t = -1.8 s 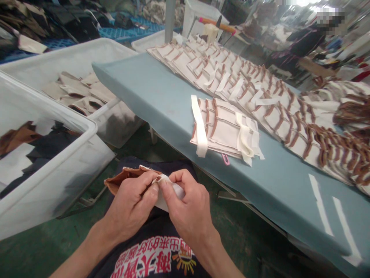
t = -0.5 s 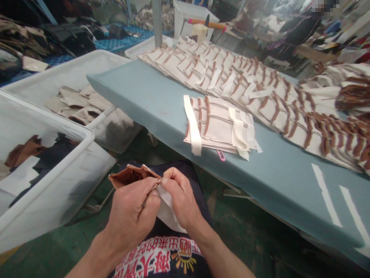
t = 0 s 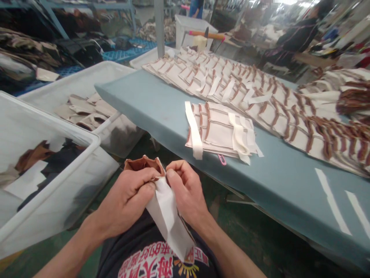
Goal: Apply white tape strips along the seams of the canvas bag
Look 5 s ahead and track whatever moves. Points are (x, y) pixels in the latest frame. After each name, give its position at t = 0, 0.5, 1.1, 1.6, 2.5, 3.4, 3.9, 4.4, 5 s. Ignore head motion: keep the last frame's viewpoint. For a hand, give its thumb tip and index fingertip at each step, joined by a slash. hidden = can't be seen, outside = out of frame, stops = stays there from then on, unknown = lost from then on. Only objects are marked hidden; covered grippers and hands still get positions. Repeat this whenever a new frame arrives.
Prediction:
cream canvas bag with brown lining: (165, 206) (148, 225) (150, 219) (161, 217) (155, 227) (165, 221) (169, 223) (152, 217) (149, 229)
left hand: (154, 180)/(156, 198) (142, 189)/(146, 205) (136, 189)/(147, 194) (145, 200)/(160, 195) (146, 198)/(134, 213) (160, 184)/(140, 206) (162, 198)/(137, 213) (126, 183)/(110, 207) (129, 188)/(142, 186)
right hand: (166, 172)/(165, 174) (149, 192)/(153, 193) (150, 192)/(163, 194) (154, 195)/(161, 196) (164, 200)/(159, 208) (161, 191)/(170, 205) (170, 197)/(171, 208) (179, 180)/(179, 186) (151, 202)/(166, 204)

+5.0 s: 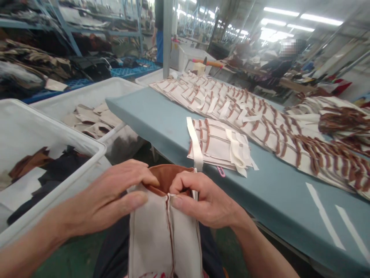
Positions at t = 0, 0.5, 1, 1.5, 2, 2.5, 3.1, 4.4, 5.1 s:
cream canvas bag with brown lining: (165, 228) (164, 234) (170, 228) (173, 228) (172, 228) (169, 229) (165, 232) (158, 232) (166, 223)
left hand: (148, 191)/(155, 191) (161, 192)/(160, 208) (170, 191)/(165, 209) (174, 192)/(169, 208) (172, 190)/(161, 211) (174, 198)/(159, 212) (166, 194)/(163, 209) (149, 195)/(145, 209) (158, 201)/(169, 199)
right hand: (166, 204)/(179, 206) (169, 198)/(180, 203) (169, 207)/(183, 200) (172, 203)/(185, 200) (172, 197)/(183, 199) (168, 198)/(180, 202) (172, 201)/(178, 201) (162, 200)/(171, 202) (169, 195)/(177, 200)

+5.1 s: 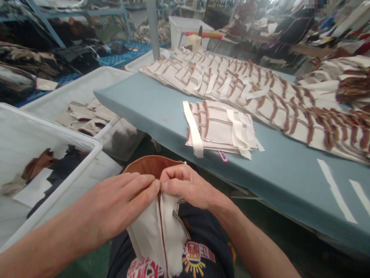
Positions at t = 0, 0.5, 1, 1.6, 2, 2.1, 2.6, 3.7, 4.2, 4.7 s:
cream canvas bag with brown lining: (158, 219) (158, 222) (151, 233) (155, 225) (150, 226) (149, 227) (155, 227) (145, 225) (138, 228) (140, 226)
left hand: (147, 196)/(163, 191) (139, 205)/(163, 191) (154, 194)/(141, 222) (149, 189)/(140, 203) (148, 182)/(138, 211) (154, 185)/(141, 215) (158, 184)/(136, 204) (158, 187)/(135, 203) (131, 187)/(105, 211) (101, 187)/(110, 199)
right hand: (159, 189)/(170, 192) (149, 199)/(173, 199) (165, 203)/(172, 213) (156, 194)/(161, 203) (156, 195)/(161, 207) (155, 196)/(164, 205) (151, 207)/(170, 202) (158, 191)/(168, 199) (156, 186)/(165, 185) (160, 198)/(169, 209)

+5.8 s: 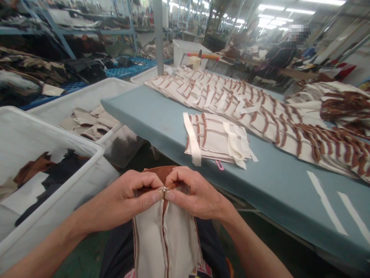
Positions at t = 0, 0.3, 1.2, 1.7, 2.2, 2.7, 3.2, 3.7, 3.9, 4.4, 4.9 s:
cream canvas bag with brown lining: (166, 228) (167, 229) (159, 231) (157, 229) (150, 232) (151, 232) (151, 216) (156, 183) (158, 182) (155, 172) (164, 206)
left hand: (162, 189)/(156, 204) (160, 192)/(155, 209) (159, 191)/(153, 205) (162, 188)/(143, 205) (154, 189)/(140, 204) (152, 183)/(142, 201) (140, 180)/(129, 200) (126, 151)/(119, 171) (129, 151)/(122, 168) (156, 155)/(149, 167) (168, 167)/(154, 179)
right hand: (160, 195)/(170, 194) (164, 192)/(166, 194) (164, 192)/(168, 198) (161, 185)/(162, 193) (143, 198)/(142, 200) (178, 205)/(177, 226) (232, 225)/(231, 213) (204, 182)/(202, 183) (197, 177)/(194, 178) (177, 167)/(177, 151) (151, 175)/(164, 164)

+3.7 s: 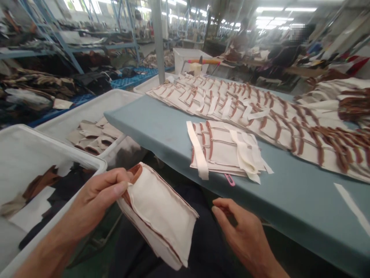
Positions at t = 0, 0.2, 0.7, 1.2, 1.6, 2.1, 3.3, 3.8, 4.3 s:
cream canvas bag with brown lining: (159, 215) (162, 214) (157, 205) (169, 266) (167, 267) (167, 275) outside outside (161, 274)
left hand: (124, 179)/(117, 202) (128, 178)/(121, 198) (158, 184)/(150, 198) (173, 210)/(155, 225) (160, 220)/(156, 244) (157, 236)/(158, 254) (185, 257)/(141, 251) (158, 240)/(138, 269) (143, 235)/(139, 242)
right hand: (214, 207)/(212, 206) (206, 200)/(202, 201) (183, 195)/(182, 171) (151, 218)/(168, 192) (152, 239)/(181, 230) outside/(182, 245) (175, 238)/(183, 256) (188, 207)/(196, 219) (186, 249)/(198, 247)

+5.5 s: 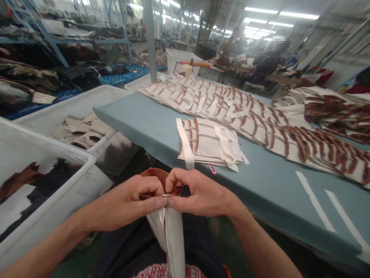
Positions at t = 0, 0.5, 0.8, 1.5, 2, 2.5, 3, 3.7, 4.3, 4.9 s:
cream canvas bag with brown lining: (166, 222) (169, 225) (162, 223) (162, 225) (161, 226) (156, 217) (151, 220) (160, 213) (167, 218) (167, 218)
left hand: (171, 199)/(149, 208) (164, 196)/(152, 213) (165, 192)/(150, 211) (167, 205)/(148, 211) (167, 205)/(149, 211) (156, 187)/(144, 210) (152, 193)/(146, 218) (156, 198)/(147, 223) (164, 200)/(158, 213) (161, 200)/(158, 208)
right hand: (165, 206)/(171, 197) (162, 201)/(165, 193) (163, 200)/(165, 194) (162, 200)/(169, 201) (160, 199)/(168, 200) (157, 193)/(158, 189) (154, 204)/(160, 218) (157, 209)/(165, 209) (150, 207)/(165, 201) (143, 202)/(164, 202)

